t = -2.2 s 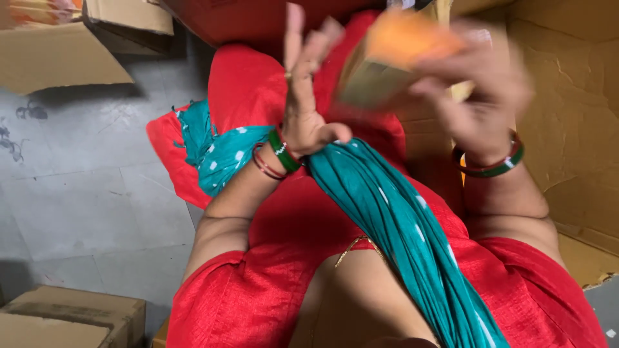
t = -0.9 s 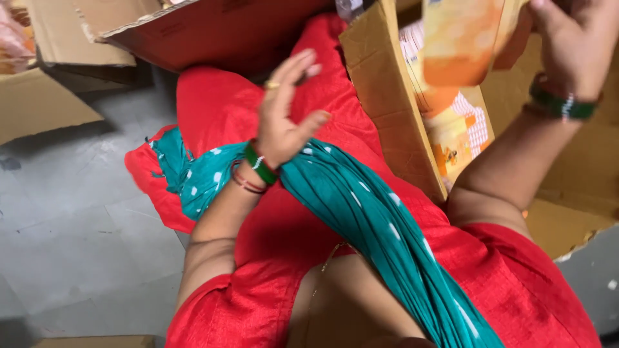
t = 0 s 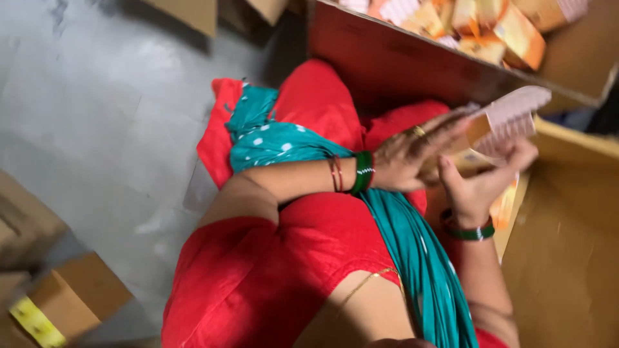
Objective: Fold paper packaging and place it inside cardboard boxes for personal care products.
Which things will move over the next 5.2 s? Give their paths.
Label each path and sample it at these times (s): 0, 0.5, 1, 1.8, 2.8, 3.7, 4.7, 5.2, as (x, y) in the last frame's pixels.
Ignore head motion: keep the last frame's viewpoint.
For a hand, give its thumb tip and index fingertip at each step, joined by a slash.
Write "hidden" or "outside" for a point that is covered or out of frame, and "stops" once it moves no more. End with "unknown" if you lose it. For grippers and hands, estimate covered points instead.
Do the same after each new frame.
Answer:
orange and yellow paper carton: (474, 143) (436, 174) (437, 201) hidden hidden hidden hidden hidden
orange and yellow paper carton: hidden hidden hidden hidden (479, 187) (443, 172) (436, 183) (537, 157)
left hand: (442, 178)/(461, 121) (439, 181)/(433, 144) (438, 204)/(451, 151) (407, 195)/(418, 115) (430, 159)/(443, 127) (432, 186)/(455, 127) (424, 193)/(457, 132) (432, 207)/(474, 124)
right hand: (437, 164)/(499, 139) (474, 164)/(474, 165) (467, 188)/(479, 177) (545, 167)/(596, 159) (462, 193)/(518, 175) (464, 174)/(483, 168) (474, 174)/(481, 167) (511, 183)/(519, 177)

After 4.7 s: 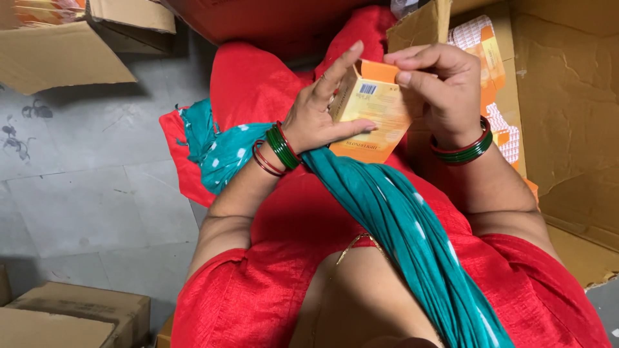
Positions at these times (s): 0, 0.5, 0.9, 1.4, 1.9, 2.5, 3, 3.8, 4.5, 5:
orange and yellow paper carton: (372, 111) (447, 23) hidden hidden hidden hidden hidden hidden hidden hidden
orange and yellow paper carton: (484, 60) (484, 60) (484, 60) (511, 55) (408, 49) (417, 43) (399, 59) (399, 78) (372, 116) (383, 120)
left hand: (370, 127)/(354, 49) (372, 143)/(338, 42) (322, 85)/(251, 35) (351, 102)/(329, 46) (388, 153)/(388, 58) (382, 148)/(383, 55) (370, 107)/(346, 23) (353, 121)/(348, 50) (360, 107)/(342, 72) (363, 108)/(331, 45)
right hand: (405, 78)/(407, 67) (438, 68)/(441, 57) unknown

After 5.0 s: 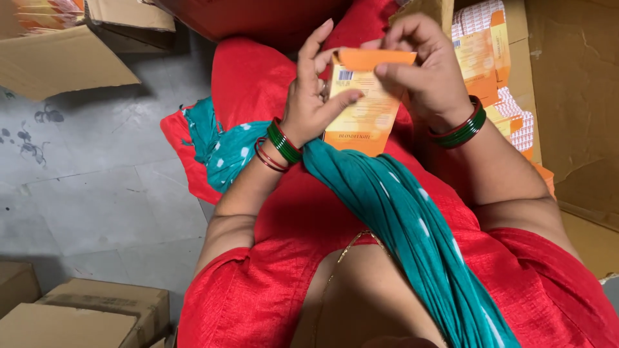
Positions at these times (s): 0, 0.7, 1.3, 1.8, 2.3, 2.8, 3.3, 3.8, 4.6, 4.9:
orange and yellow paper carton: (366, 102) (390, 55) hidden hidden hidden hidden hidden hidden hidden hidden
orange and yellow paper carton: (479, 56) (469, 51) (464, 49) (514, 26) (371, 30) (357, 47) (345, 96) (352, 101) hidden hidden
orange and yellow paper carton: hidden hidden hidden hidden (477, 51) (477, 51) (477, 51) (477, 51) (477, 51) (501, 35)
left hand: (360, 94)/(323, 30) (358, 120)/(312, 47) (320, 75)/(272, 25) (339, 79)/(315, 31) (368, 124)/(355, 35) (355, 108)/(319, 15) (342, 91)/(320, 50) (351, 104)/(299, 18) (314, 116)/(240, 41) (296, 82)/(248, 24)
right hand: (380, 73)/(388, 54) (445, 74)/(444, 54) (450, 57)/(500, 14) (490, 39)/outside (344, 113)/outside (341, 91)/(390, 5) (362, 56)/(371, 51) (365, 63)/(369, 37) unknown

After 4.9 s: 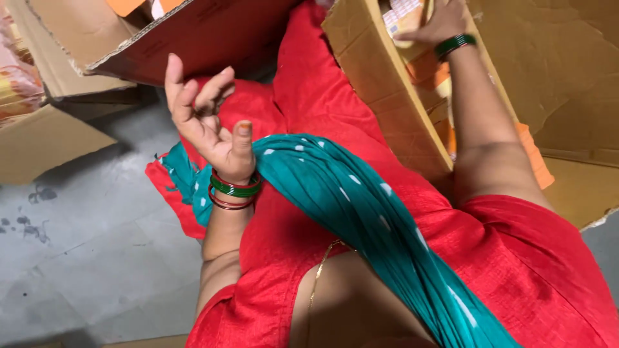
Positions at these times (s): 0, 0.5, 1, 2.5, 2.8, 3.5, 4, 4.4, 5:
orange and yellow paper carton: (414, 34) (424, 24) (249, 105) (264, 153) (270, 161) hidden hidden hidden hidden
orange and yellow paper carton: hidden hidden (382, 67) (382, 67) (382, 67) (407, 38) (435, 19) (308, 92) (254, 125)
left hand: (245, 122)/(188, 83) (271, 119)/(227, 81) (328, 146)/(314, 77) (304, 143)/(240, 81) (296, 140)/(263, 104) (243, 137)/(168, 95) (279, 132)/(238, 89) (337, 162)/(319, 87) (290, 133)/(200, 83)
right hand: (402, 37)/outside (421, 34)/outside (304, 139)/(298, 31) (307, 93)/(302, 78) (322, 114)/(312, 98) (390, 51)/(429, 0) (423, 25)/outside (308, 151)/(319, 32) (263, 140)/(283, 35)

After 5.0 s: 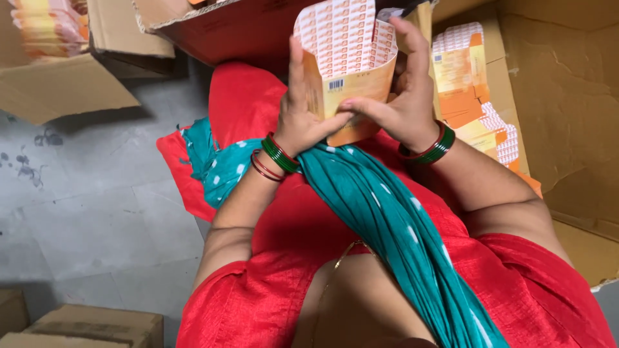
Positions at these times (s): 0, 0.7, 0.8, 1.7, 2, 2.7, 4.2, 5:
orange and yellow paper carton: (350, 85) (349, 121) (352, 121) (404, 65) hidden hidden hidden hidden
orange and yellow paper carton: (460, 73) (460, 73) (460, 73) (460, 73) (460, 73) (537, 53) (328, 143) hidden
left hand: (351, 113)/(290, 40) (341, 103)/(301, 48) (347, 113)/(303, 47) (350, 145)/(309, 82) (338, 123)/(279, 61) (344, 103)/(321, 58) (330, 114)/(292, 65) (323, 141)/(266, 80)
right hand: (344, 105)/(395, 13) (373, 97)/(376, 80) (373, 94)/(370, 48) (401, 94)/(396, 84) unknown

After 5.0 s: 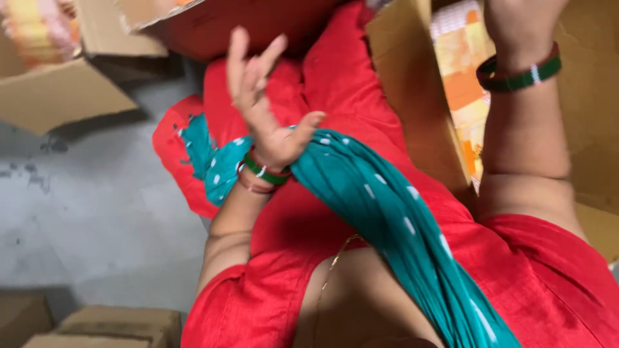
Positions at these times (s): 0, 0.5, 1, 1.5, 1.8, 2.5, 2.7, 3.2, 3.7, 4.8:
orange and yellow paper carton: (460, 56) (468, 26) (340, 62) (304, 88) (297, 128) (302, 136) (297, 144) (288, 126) hidden hidden
orange and yellow paper carton: hidden hidden hidden (447, 50) (447, 50) (447, 50) (447, 50) (447, 50) (447, 50) (324, 90)
left hand: (321, 123)/(256, 63) (327, 96)/(284, 53) (362, 133)/(337, 48) (338, 114)/(282, 42) (332, 106)/(297, 54) (336, 120)/(278, 52) (340, 125)/(298, 71) (339, 137)/(300, 77) (296, 106)/(237, 61) (334, 116)/(279, 45)

